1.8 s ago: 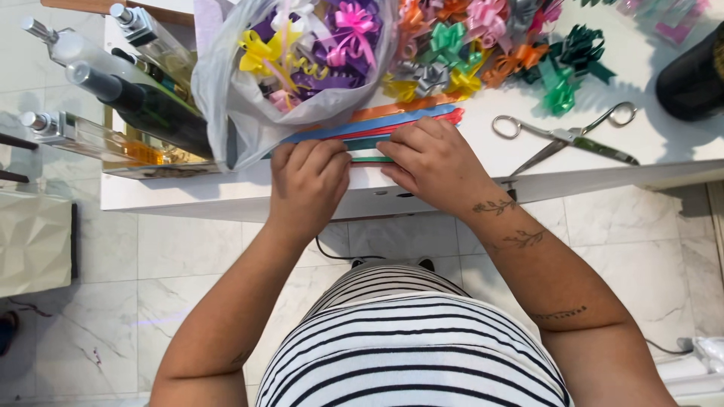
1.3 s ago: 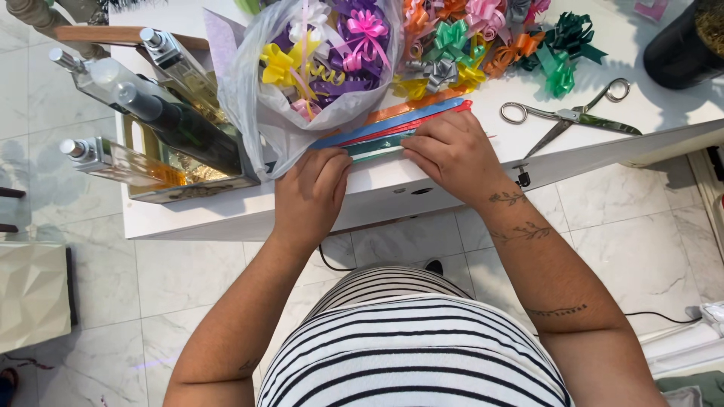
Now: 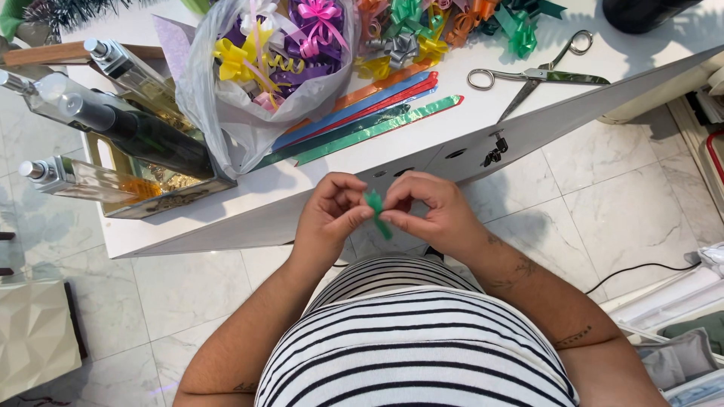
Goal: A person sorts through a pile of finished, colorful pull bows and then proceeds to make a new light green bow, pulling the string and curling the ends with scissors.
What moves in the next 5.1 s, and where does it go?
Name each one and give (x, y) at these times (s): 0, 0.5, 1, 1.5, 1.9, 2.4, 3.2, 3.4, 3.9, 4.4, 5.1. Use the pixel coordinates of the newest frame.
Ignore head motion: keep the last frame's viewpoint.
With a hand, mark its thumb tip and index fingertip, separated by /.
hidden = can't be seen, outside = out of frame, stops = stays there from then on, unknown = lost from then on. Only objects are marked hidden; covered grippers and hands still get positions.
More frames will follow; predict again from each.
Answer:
light green pull bow: (376, 208) (378, 209) (374, 215) (390, 217) (390, 213) (398, 220) (491, 201) (509, 198) (545, 216) (548, 224) (479, 230)
left hand: (374, 209)/(364, 186) (373, 208)/(375, 195) (363, 194)/(362, 190) (386, 222)/(384, 200) (391, 220)/(395, 210) (397, 218)/(399, 212) (462, 200)/(461, 196) (470, 197)/(468, 190) (484, 208)/(476, 207) (483, 219)/(479, 219) (438, 232)/(452, 217)
right hand: (381, 216)/(381, 210) (379, 214)/(382, 206) (386, 229)/(385, 226) (405, 264)/(394, 238) (397, 222)/(397, 207) (403, 221)/(395, 220) (483, 186)/(478, 187) (497, 176)/(495, 177) (542, 127)/(534, 129) (531, 63)/(540, 63) (511, 66)/(513, 41)

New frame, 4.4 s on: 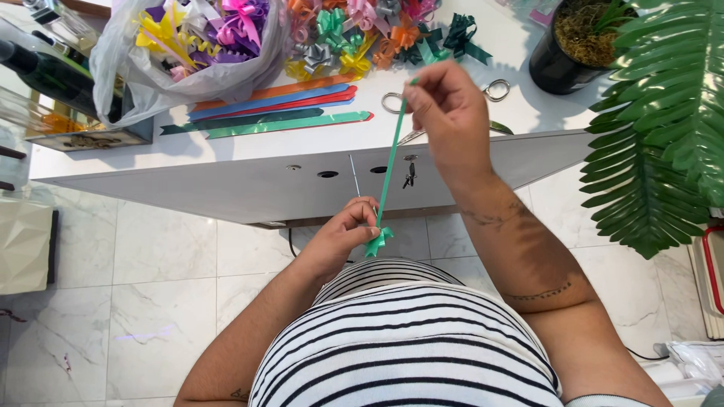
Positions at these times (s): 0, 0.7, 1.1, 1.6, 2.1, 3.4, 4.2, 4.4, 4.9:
light green pull bow: (379, 237) (332, 231) (311, 224) (291, 211) (287, 223) (361, 192) (370, 212) (372, 215) (372, 225)
left hand: (377, 232)/(372, 230) (330, 232)/(347, 221) (313, 231)/(324, 223) (297, 225)/(299, 214) (293, 216)/(293, 211) (361, 187)/(357, 185) (371, 211)/(373, 210) (367, 208)/(368, 206) (368, 224)/(365, 222)
right hand: (406, 90)/(413, 91) (402, 90)/(406, 68) (310, 216)/(298, 203) (306, 217)/(309, 216) (304, 218)/(311, 217) (342, 228)/(343, 222) (380, 219)/(372, 218) (373, 243)/(366, 240) (384, 210)/(379, 203)

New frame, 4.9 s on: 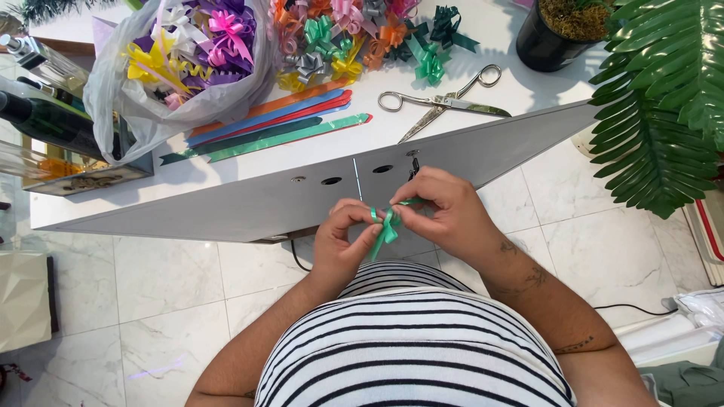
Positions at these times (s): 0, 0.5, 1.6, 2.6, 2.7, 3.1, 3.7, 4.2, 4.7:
light green pull bow: (387, 225) (385, 244) (359, 216) (365, 208) (368, 211) (370, 218) (377, 222) (386, 220) (387, 216)
left hand: (381, 225)/(379, 223) (387, 243)/(388, 234) (371, 215)/(369, 191) (364, 207)/(367, 200) (364, 207)/(368, 204) (369, 213)/(365, 209) (374, 216)/(372, 212) (384, 218)/(378, 212) (382, 205)/(383, 205)
right hand: (397, 208)/(392, 202) (387, 221)/(374, 216) (371, 207)/(375, 210) (377, 196)/(373, 204) (374, 200)/(370, 205) (371, 197)/(368, 207) (389, 169)/(389, 178) (389, 176)/(392, 152) (383, 199)/(383, 195)

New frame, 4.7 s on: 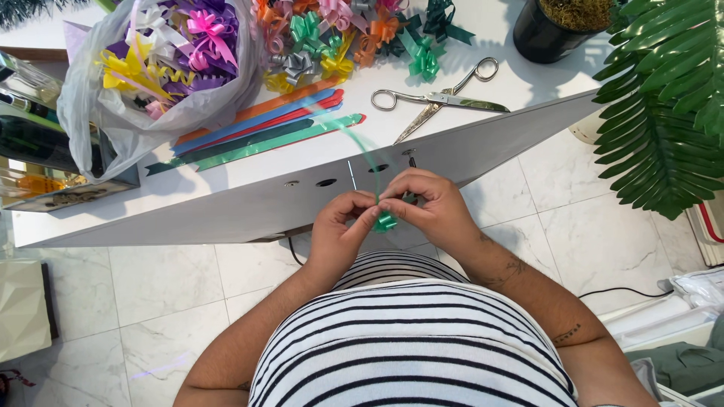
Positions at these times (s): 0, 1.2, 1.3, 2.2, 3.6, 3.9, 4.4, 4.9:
light green pull bow: (386, 219) (394, 216) (394, 216) (387, 207) (382, 222) (381, 220) (369, 217) (373, 224)
left hand: (380, 208)/(381, 207) (370, 204)/(371, 206) (371, 204)/(373, 205) (374, 225)/(378, 194) (382, 227)/(385, 213) (380, 240)/(382, 213) (370, 228)/(372, 211) (373, 234)/(373, 202)
right hand: (382, 203)/(381, 198) (413, 215)/(414, 218) (417, 213)/(418, 217) (415, 189)/(417, 191) (385, 217)/(384, 217) (390, 215)/(391, 212) (377, 211)/(380, 212) (376, 208)/(379, 210)

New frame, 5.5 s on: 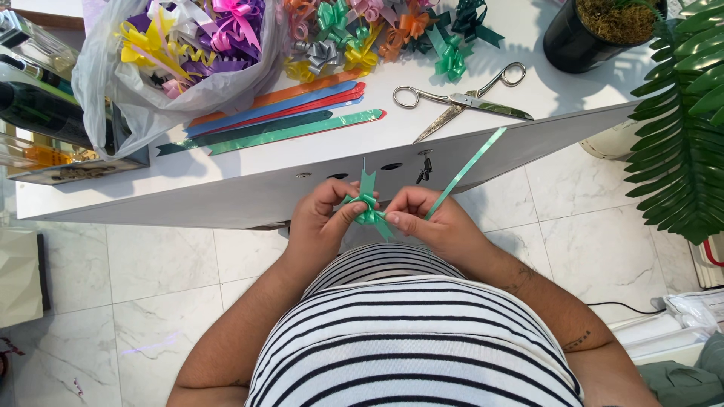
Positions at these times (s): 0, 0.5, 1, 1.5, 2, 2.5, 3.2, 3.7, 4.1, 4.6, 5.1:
light green pull bow: (368, 209) (371, 212) (342, 203) (324, 205) (327, 195) (346, 196) (346, 194) (347, 207) (357, 202) (342, 181) (325, 149)
metal scissors: (463, 101) (463, 101) (463, 101) (459, 103) (446, 147) (421, 185) (406, 177) (393, 195) (400, 198) (409, 198) (425, 199)
left hand: (366, 203)/(362, 201) (372, 217)/(372, 194) (342, 208)/(342, 188) (326, 210)/(327, 189) (331, 194)/(344, 169) (356, 198)/(375, 172) (353, 194)/(366, 171) (351, 214)/(366, 194) (354, 205)/(362, 181) (342, 185)/(347, 164) (326, 161)/(328, 139)
right hand: (388, 216)/(384, 219) (388, 233)/(384, 215) (490, 193)/(495, 173) (464, 117)/(455, 92) (451, 153)/(442, 111) (383, 200)/(400, 174) (362, 206)/(394, 169) (352, 221)/(366, 174) (364, 223)/(355, 159) (379, 238)/(377, 175) (395, 242)/(389, 181)

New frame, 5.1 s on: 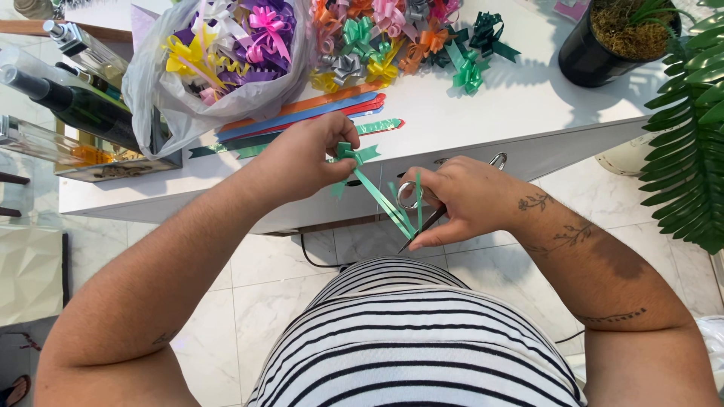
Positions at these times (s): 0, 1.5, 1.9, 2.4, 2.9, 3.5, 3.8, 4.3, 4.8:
light green pull bow: (348, 158) (334, 112) (419, 95) (436, 80) stops
metal scissors: (443, 207) (472, 192) (468, 186) (497, 139) (501, 118) (495, 115) stops
bunch of flat colored ribbon strips: (283, 121) (283, 121) (283, 121) (283, 121) (283, 121) (287, 108) (259, 121) (236, 126) (256, 135)
left hand: (349, 170)/(352, 149) (333, 117)/(326, 96) (418, 94)/(423, 80) (403, 89)/(413, 76) (340, 134)/(355, 124) (290, 170)/(291, 154) (277, 179)/(273, 159) (287, 183)/(287, 159) (302, 179)/(299, 145)
right hand: (412, 249)/(408, 190) (466, 198)/(454, 178) (451, 193)/(446, 186) (464, 149)/(450, 135) (475, 134)/(462, 108) (353, 149)/(347, 109) (330, 164)/(325, 134) (309, 168)/(300, 129) (374, 141)/(358, 129)

